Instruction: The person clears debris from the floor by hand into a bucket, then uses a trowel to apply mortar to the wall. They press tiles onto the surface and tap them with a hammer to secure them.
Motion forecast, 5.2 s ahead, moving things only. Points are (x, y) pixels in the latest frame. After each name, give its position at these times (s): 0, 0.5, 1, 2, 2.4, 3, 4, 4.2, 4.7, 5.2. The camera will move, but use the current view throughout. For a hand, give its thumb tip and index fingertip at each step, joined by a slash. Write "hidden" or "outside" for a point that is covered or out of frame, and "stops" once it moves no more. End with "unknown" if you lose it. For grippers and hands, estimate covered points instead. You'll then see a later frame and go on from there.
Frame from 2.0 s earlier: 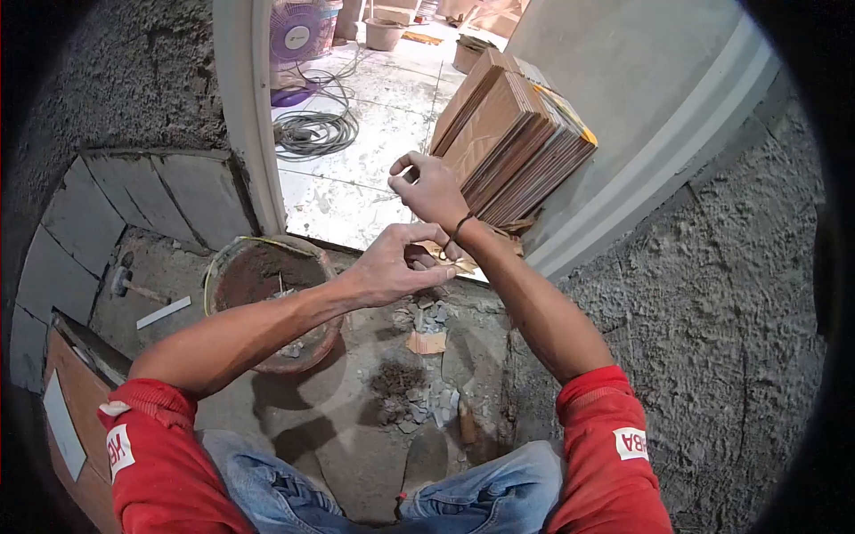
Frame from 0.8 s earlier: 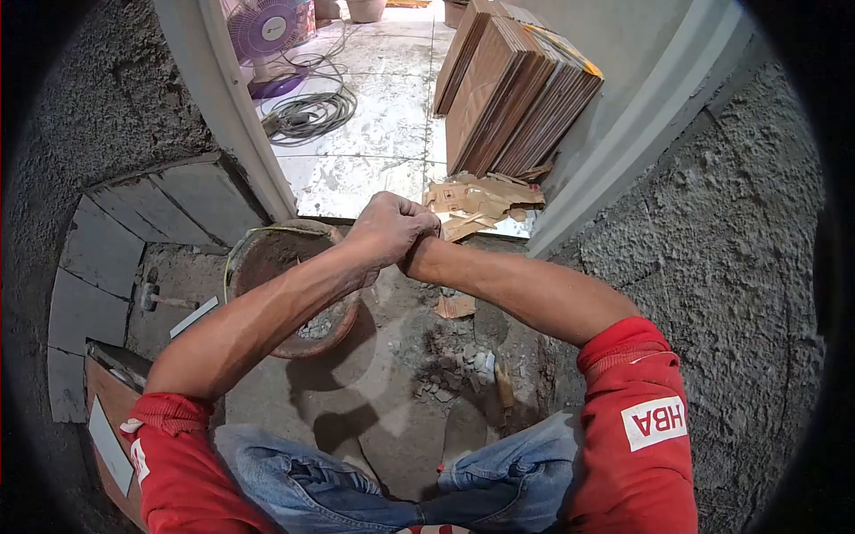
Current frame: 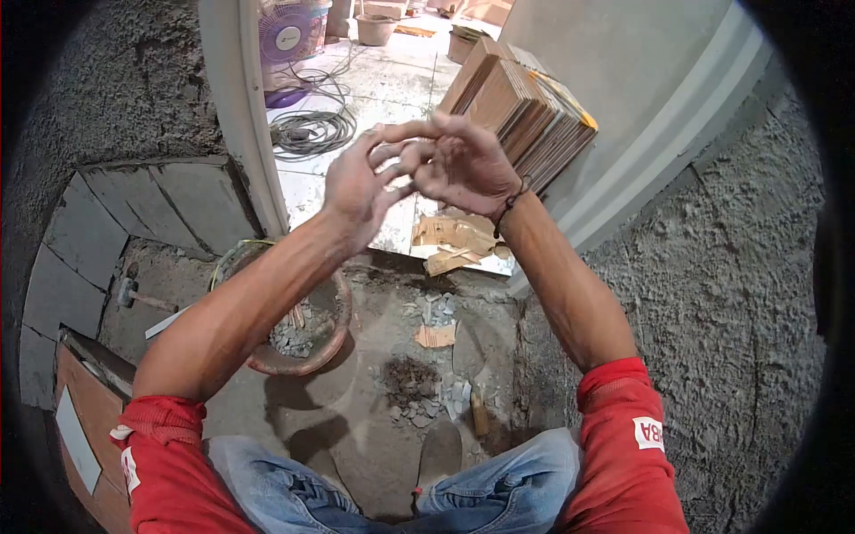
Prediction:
left hand: (381, 132)/(405, 128) (499, 192)/(493, 175) (495, 182)/(498, 171) (506, 190)/(524, 209) (494, 213)/(481, 215) (495, 173)/(488, 162) (498, 209)/(501, 203) (491, 220)/(491, 215) (497, 216)/(483, 229) (448, 262)/(436, 273)
right hand: (429, 121)/(387, 152) (531, 16)/(484, 4) (523, 32)/(489, 32) (550, 13)/(374, 140) (382, 104)/(398, 128) (437, 70)/(436, 96) (368, 108)/(386, 132) (384, 98)/(399, 101) (410, 161)/(417, 164) (374, 245)/(385, 257)

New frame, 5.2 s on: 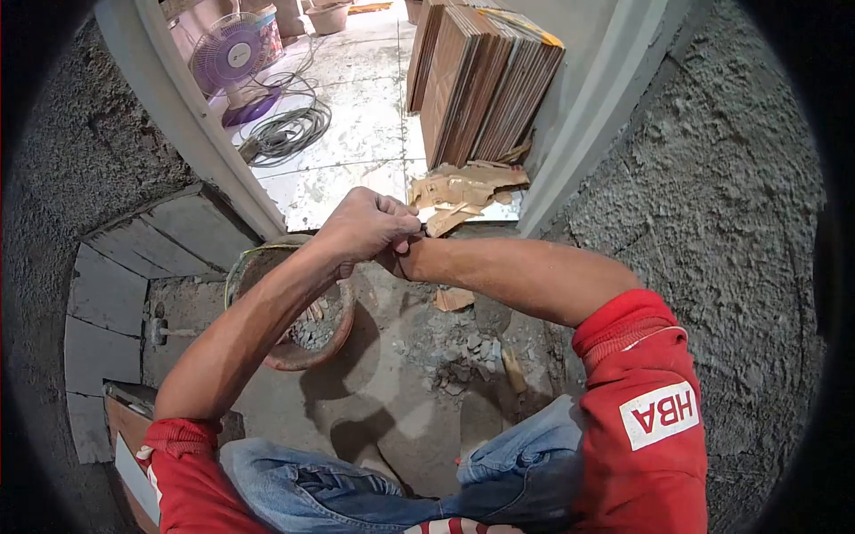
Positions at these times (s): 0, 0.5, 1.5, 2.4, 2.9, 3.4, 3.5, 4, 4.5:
bunch of wood splinters: (256, 295) (256, 295) (256, 295) (256, 295) (256, 295) (256, 295) (256, 295) (265, 280) (272, 268)
left hand: (415, 220)/(405, 235) (428, 289)/(410, 298) (415, 188)/(389, 182) (465, 207)/(466, 216) (447, 228)/(448, 241) (322, 270)/(321, 267) (293, 286)/(296, 284) (307, 308)/(309, 303) (307, 295)/(313, 291)
right hand: (348, 222)/(362, 231) (355, 270)/(369, 282) (355, 165)/(361, 176) (287, 107)/(294, 113) (337, 196)/(338, 180) (365, 203)/(363, 191) (395, 204)/(389, 200) (408, 239)/(411, 231) (392, 222)/(393, 214)

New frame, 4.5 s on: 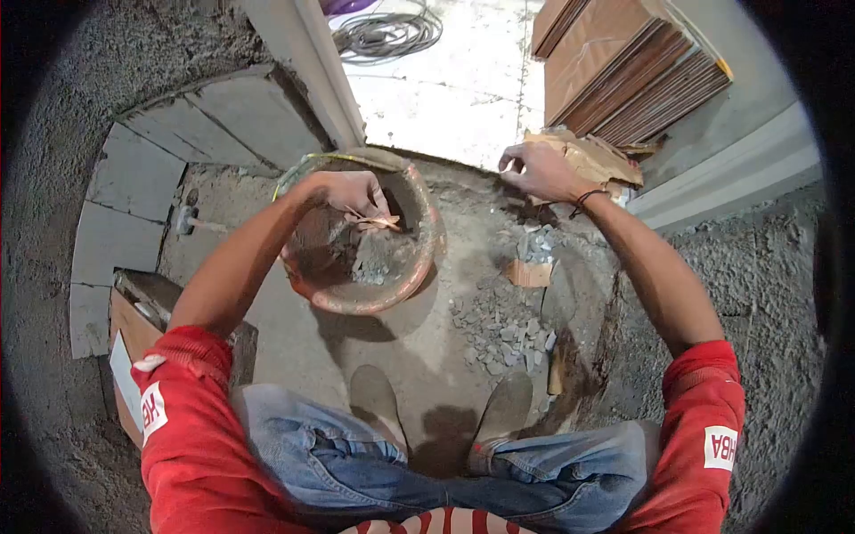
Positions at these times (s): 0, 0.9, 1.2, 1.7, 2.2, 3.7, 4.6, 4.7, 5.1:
small torn cardboard scrap: (529, 272) (529, 272) (529, 272) (524, 250) (563, 155) hidden hidden hidden hidden
bunch of wood splinters: (378, 222) (610, 159) hidden hidden hidden hidden hidden hidden hidden
left hand: (376, 228)/(384, 224) (396, 187)/(395, 199) (368, 209)/(361, 194) (366, 221)/(359, 215) (368, 216)/(364, 210) (422, 159)/(416, 161) (371, 254)/(361, 242) (376, 252)/(366, 242) (379, 244)/(374, 242)
right hand: (506, 175)/(507, 166) (619, 146)/(624, 109) (557, 219)/(549, 209) (539, 260)/(539, 255) (580, 138)/(584, 134) (444, 179)/(449, 153) (499, 251)/(491, 247) (475, 258)/(468, 255) (466, 256)/(467, 252)

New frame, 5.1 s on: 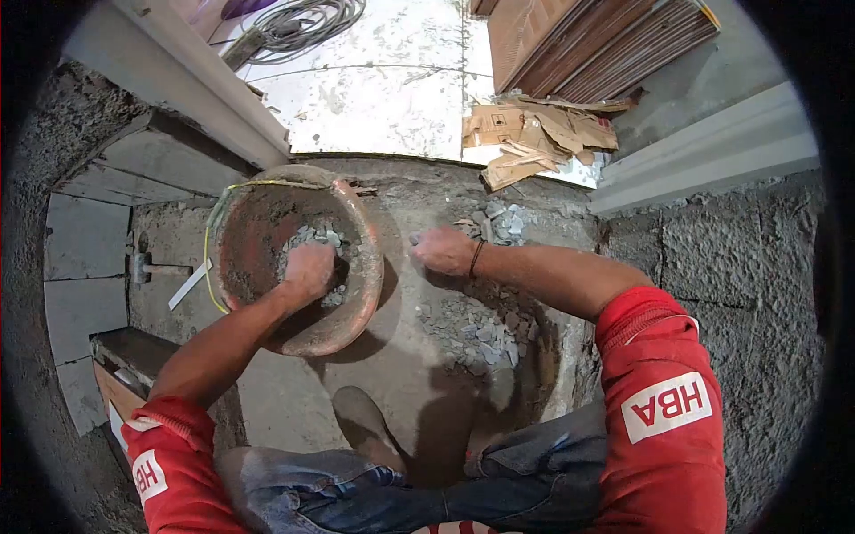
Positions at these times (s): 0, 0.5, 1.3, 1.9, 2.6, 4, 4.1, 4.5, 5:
orange bucket with yellow handle: (298, 262) (298, 262) (300, 260) (279, 304) (267, 338) (259, 324) stops
left hand: (327, 263)/(322, 262) (317, 252)/(315, 253) (329, 168)/(319, 149) (216, 292)/(196, 273) (214, 384)/(215, 383) (207, 364)/(206, 361) stops
right hand: (424, 258)/(426, 252) (424, 252)/(420, 245) (475, 208)/(472, 203) (466, 232)/(460, 220) (344, 233)/(329, 223) (415, 237)/(418, 229) (406, 236)/(412, 235) (412, 311)/(420, 306) (344, 221)/(342, 213)

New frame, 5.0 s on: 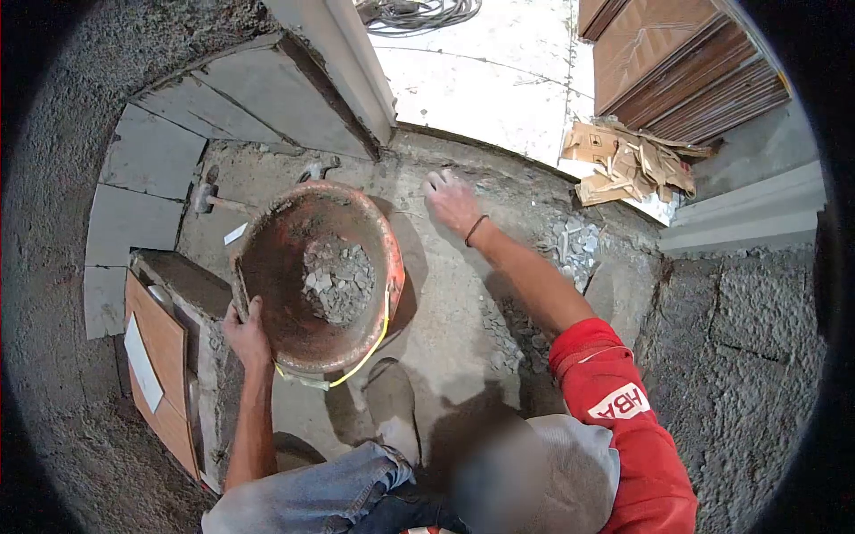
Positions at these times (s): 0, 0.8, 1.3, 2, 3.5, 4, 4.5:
orange bucket with yellow handle: (318, 280) (316, 275) (411, 235) (435, 242) (440, 231) (457, 235) (459, 241)
trowel with wooden handle: (596, 310) (596, 310) hidden hidden (614, 326) (612, 352) (612, 352)
left hand: (257, 297)/(256, 294) (255, 294)/(250, 289) (334, 230)/(333, 206) (364, 236)/(357, 217) (373, 210)/(371, 185) (397, 211)/(396, 188) (398, 222)/(395, 191)
right hand: (432, 198)/(432, 190) (515, 173)/(515, 172) (599, 238)/(605, 242) (583, 227)/(587, 225) (589, 351)/(601, 348) (618, 350)/(626, 350) (598, 251)/(604, 256)

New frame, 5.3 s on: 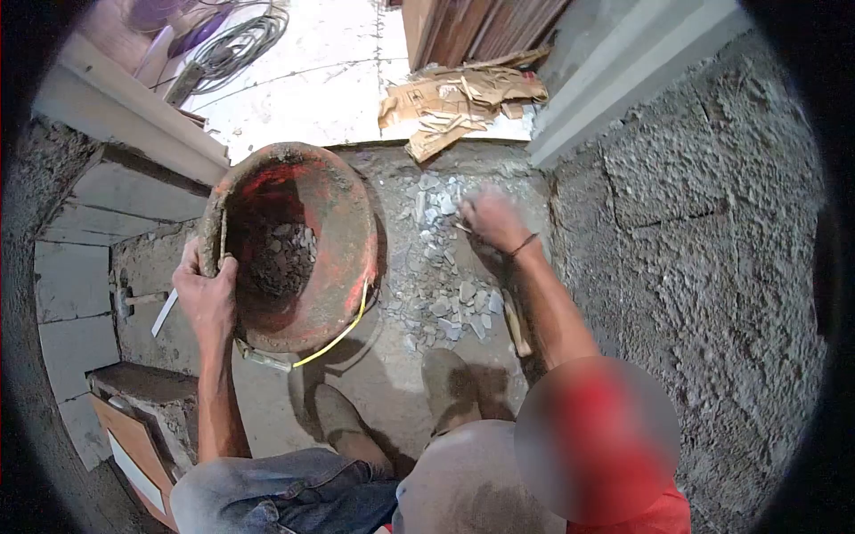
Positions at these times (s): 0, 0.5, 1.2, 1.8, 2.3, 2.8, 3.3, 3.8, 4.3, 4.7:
orange bucket with yellow handle: (290, 250) (278, 253) (295, 244) (289, 248) (277, 253) (289, 248) (292, 246) (234, 267) stops
trowel with wooden handle: (505, 287) (505, 287) (379, 198) (345, 235) (312, 227) (298, 246) (322, 250) (548, 307) (521, 360) (459, 316)
left hand: (226, 259)/(220, 241) (218, 264)/(208, 245) (241, 225)/(235, 199) (233, 236)/(227, 211) (216, 251)/(216, 228) (227, 240)/(229, 212) (232, 237)/(227, 212) (193, 304)/(196, 301) (410, 313)/(376, 267) (445, 299)/(425, 255)
right hand: (466, 204)/(473, 204) (507, 225)/(525, 217) (408, 244)/(408, 227) (350, 294)/(359, 242) (315, 273)/(322, 251) (300, 297)/(312, 266) (350, 281)/(353, 265) (532, 339)/(544, 331) (509, 378)/(532, 362) (448, 349)/(464, 321)

